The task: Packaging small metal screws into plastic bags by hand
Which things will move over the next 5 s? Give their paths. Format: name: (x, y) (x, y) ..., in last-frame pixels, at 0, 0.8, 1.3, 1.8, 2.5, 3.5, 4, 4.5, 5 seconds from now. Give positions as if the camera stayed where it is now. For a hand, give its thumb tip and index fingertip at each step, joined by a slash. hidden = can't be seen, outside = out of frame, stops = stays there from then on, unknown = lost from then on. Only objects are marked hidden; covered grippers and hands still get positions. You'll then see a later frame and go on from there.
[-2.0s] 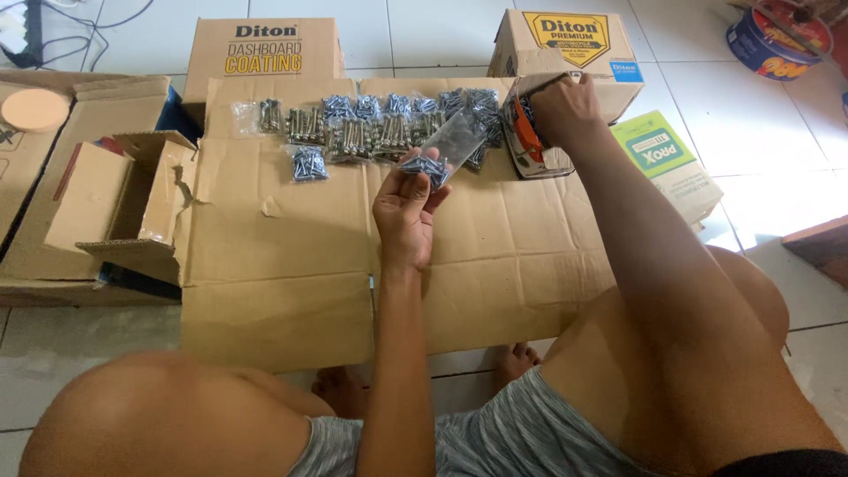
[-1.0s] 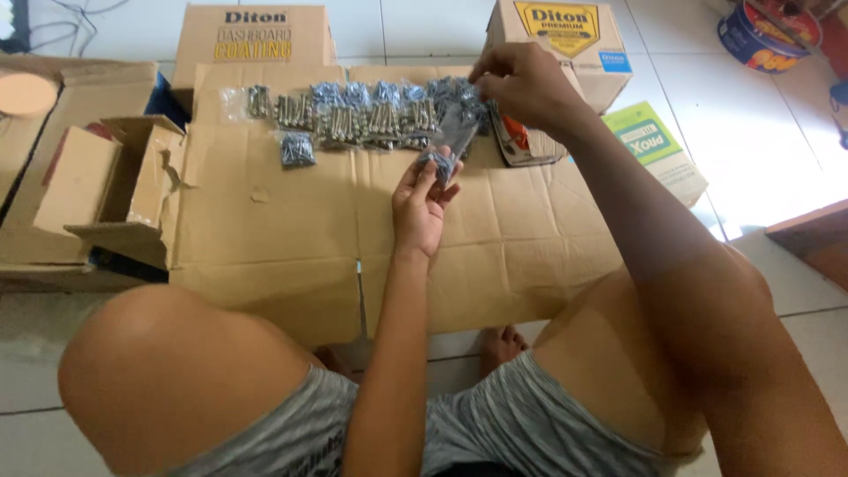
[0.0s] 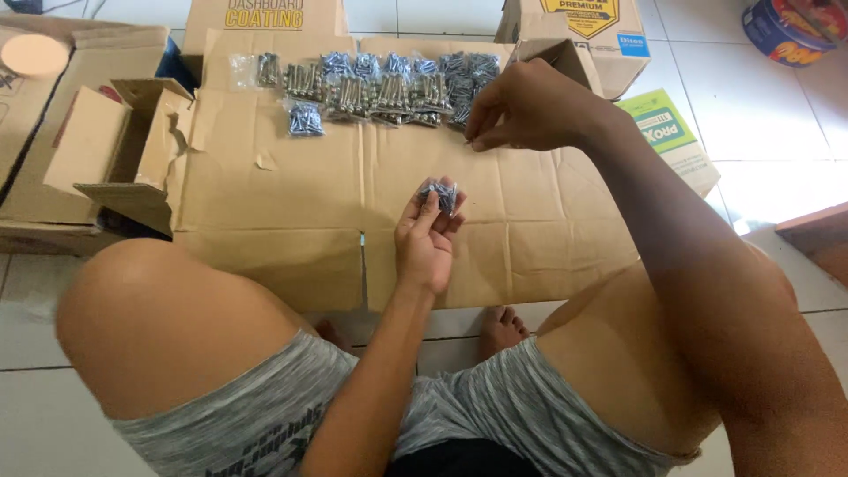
small clear plastic bag of screws: (447, 183) (512, 186) (516, 191) (518, 194) (486, 158) (426, 125) (452, 127) (461, 135) (457, 139)
left hand: (439, 194)/(439, 179) (505, 196)/(498, 173) (509, 201)/(502, 180) (514, 201)/(511, 178) (470, 174)/(474, 161) (414, 147)/(414, 133) (441, 159)/(432, 131) (454, 168)/(439, 135) (452, 166)/(437, 146)
right hand: (478, 146)/(474, 140) (529, 179)/(536, 137) (524, 185)/(515, 167) (514, 188)/(511, 174) (514, 170)/(506, 154) (545, 109)/(548, 96) (550, 101)/(540, 104) (532, 94)/(539, 94) (493, 67)/(493, 57)

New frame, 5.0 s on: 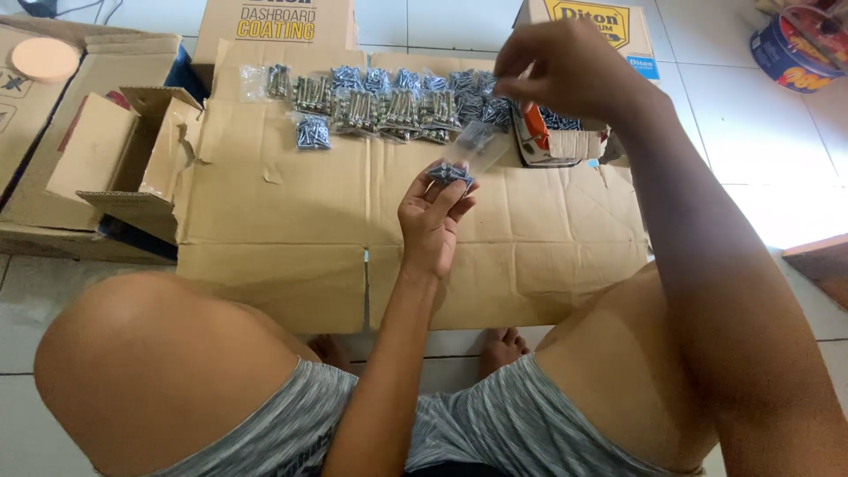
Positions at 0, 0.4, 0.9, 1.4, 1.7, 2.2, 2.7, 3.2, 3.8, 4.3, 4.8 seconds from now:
small clear plastic bag of screws: (465, 159) (471, 164) (471, 170) (477, 169) (475, 173) (481, 167) (478, 166) (477, 173) (476, 176) (476, 176) (475, 161)
left hand: (459, 186)/(445, 164) (468, 187)/(453, 167) (477, 190)/(469, 178) (481, 190)/(467, 157) (483, 192)/(468, 156) (478, 186)/(468, 153) (472, 184)/(464, 151) (456, 175)/(465, 150) (460, 177)/(465, 159) (459, 176)/(463, 155) (456, 176)/(459, 152)
right hand: (504, 89)/(505, 80) (515, 140)/(503, 138) (516, 131)/(505, 128) (505, 132)/(504, 132) (504, 154)/(500, 139) (498, 167)/(489, 166) (500, 169)/(470, 165) (481, 173)/(470, 172) (481, 176)/(470, 169) (488, 176)/(472, 169) (485, 148)/(479, 153)

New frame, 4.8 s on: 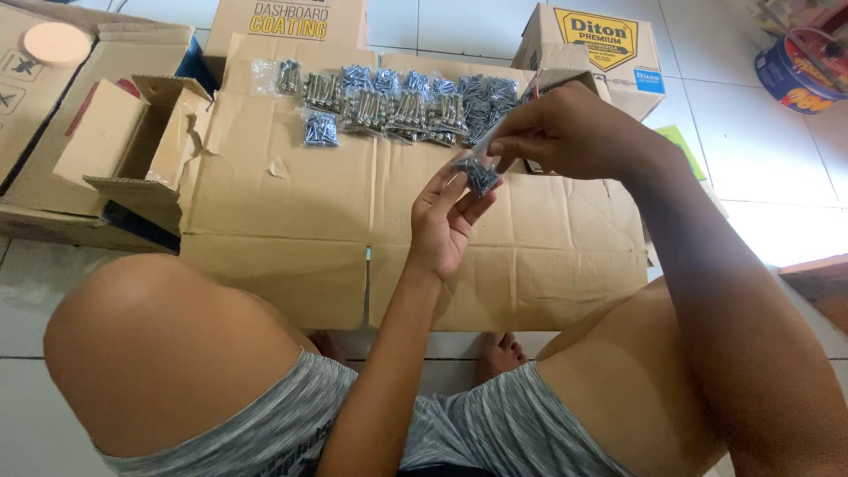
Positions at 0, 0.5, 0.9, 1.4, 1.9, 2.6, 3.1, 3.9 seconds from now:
small clear plastic bag of screws: (482, 164) (480, 163) (423, 125) (447, 127) (467, 129) (488, 144) (475, 148) (484, 160)
left hand: (463, 178)/(467, 155) (467, 183)/(463, 156) (413, 159)/(402, 134) (431, 164)/(416, 130) (449, 174)/(433, 136) (473, 182)/(455, 147) (468, 187)/(451, 154) (477, 191)/(463, 153)
right hand: (494, 151)/(487, 156) (496, 157)/(484, 145) (558, 91)/(555, 85) (562, 126)/(550, 123) (556, 122)/(551, 119) (557, 123)/(560, 124) (543, 79)/(546, 79) (509, 158)/(505, 149)

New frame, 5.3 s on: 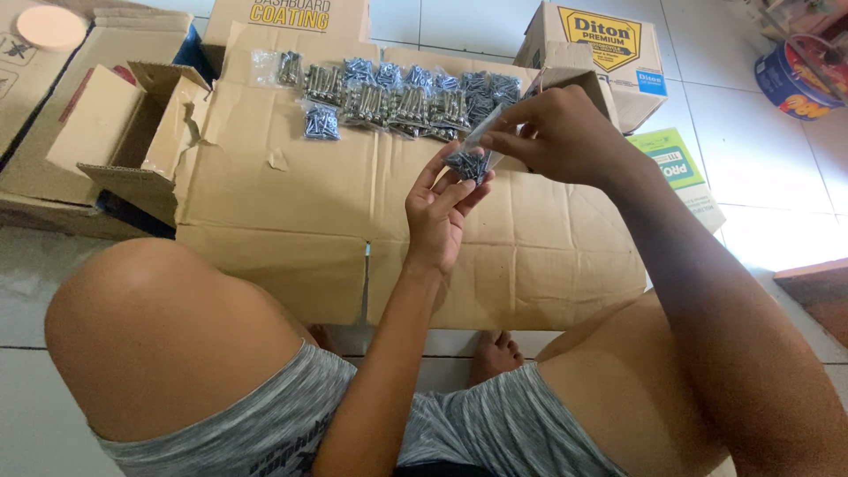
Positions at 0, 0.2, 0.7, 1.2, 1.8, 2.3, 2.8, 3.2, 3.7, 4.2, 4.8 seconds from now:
small clear plastic bag of screws: (476, 152) (474, 157) (475, 161) (474, 165) (482, 162) (484, 159) (395, 114) (377, 108) (404, 114) (437, 126) (471, 145)
left hand: (471, 185)/(454, 146) (471, 187)/(453, 146) (467, 183)/(458, 148) (454, 178)/(459, 148) (465, 177)/(469, 152) (468, 175)/(472, 151) (391, 148)/(389, 129) (371, 139)/(368, 123) (396, 144)/(386, 119) (424, 157)/(417, 129) (453, 170)/(452, 144)
right hand: (482, 141)/(483, 139) (479, 152)/(476, 150) (484, 159)/(479, 154) (486, 144)/(471, 153) (501, 154)/(489, 156) (498, 138)/(489, 148) (555, 84)/(548, 73) (564, 128)/(552, 118) (554, 129)/(564, 134) (562, 97)/(567, 106) (513, 112)/(500, 113)

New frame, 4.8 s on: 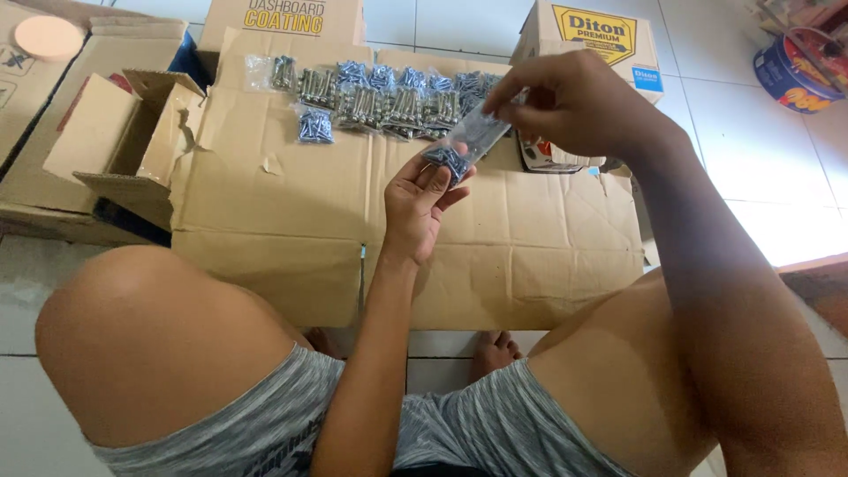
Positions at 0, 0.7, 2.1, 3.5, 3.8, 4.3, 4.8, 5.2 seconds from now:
small clear plastic bag of screws: (462, 146) (461, 156) (460, 158) (419, 124) (441, 134) (459, 142) (457, 157) (457, 157)
left hand: (445, 171)/(445, 145) (451, 172)/(452, 146) (449, 166)/(451, 147) (406, 156)/(410, 132) (428, 163)/(425, 140) (443, 167)/(444, 141) (446, 170)/(445, 146) (445, 170)/(449, 148)
right hand: (502, 112)/(490, 113) (477, 155)/(460, 156) (470, 153)/(471, 151) (545, 96)/(563, 101) (496, 74)/(508, 76) (494, 112)/(492, 109) (475, 167)/(451, 161) (467, 154)/(450, 155)

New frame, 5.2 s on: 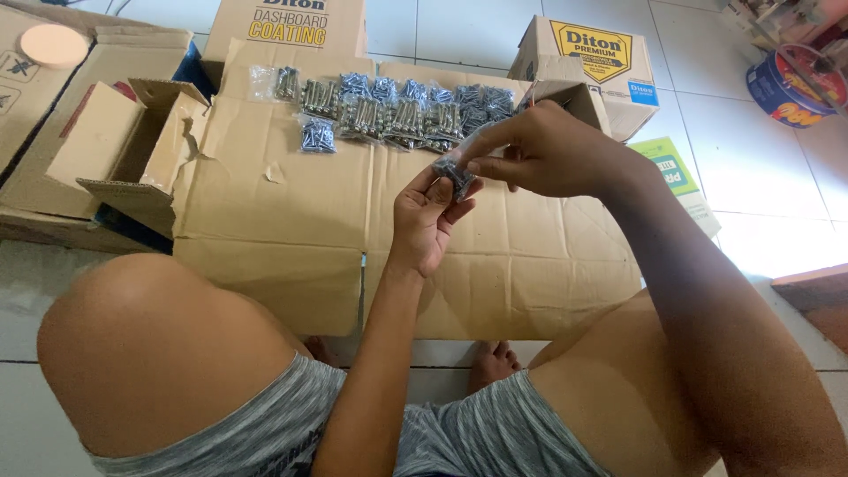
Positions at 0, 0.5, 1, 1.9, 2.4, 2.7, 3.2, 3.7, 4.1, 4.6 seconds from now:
small clear plastic bag of screws: (458, 167) (456, 167) (456, 176) (455, 174) (460, 151) (385, 133) (374, 130) (416, 140) (435, 149) (450, 159)
left hand: (446, 180)/(450, 158) (435, 170)/(453, 160) (436, 169)/(454, 164) (435, 164)/(454, 165) (440, 173)/(445, 148) (381, 158)/(373, 134) (368, 157)/(366, 136) (404, 172)/(397, 134) (418, 168)/(419, 142) (448, 183)/(436, 146)
right hand: (469, 165)/(453, 165) (460, 144)/(455, 161) (452, 163)/(444, 168) (446, 129)/(461, 161) (496, 122)/(489, 96) (558, 122)/(551, 106) (567, 145)/(580, 137) (576, 135)/(582, 129) (508, 99)/(509, 99) (474, 176)/(474, 159)

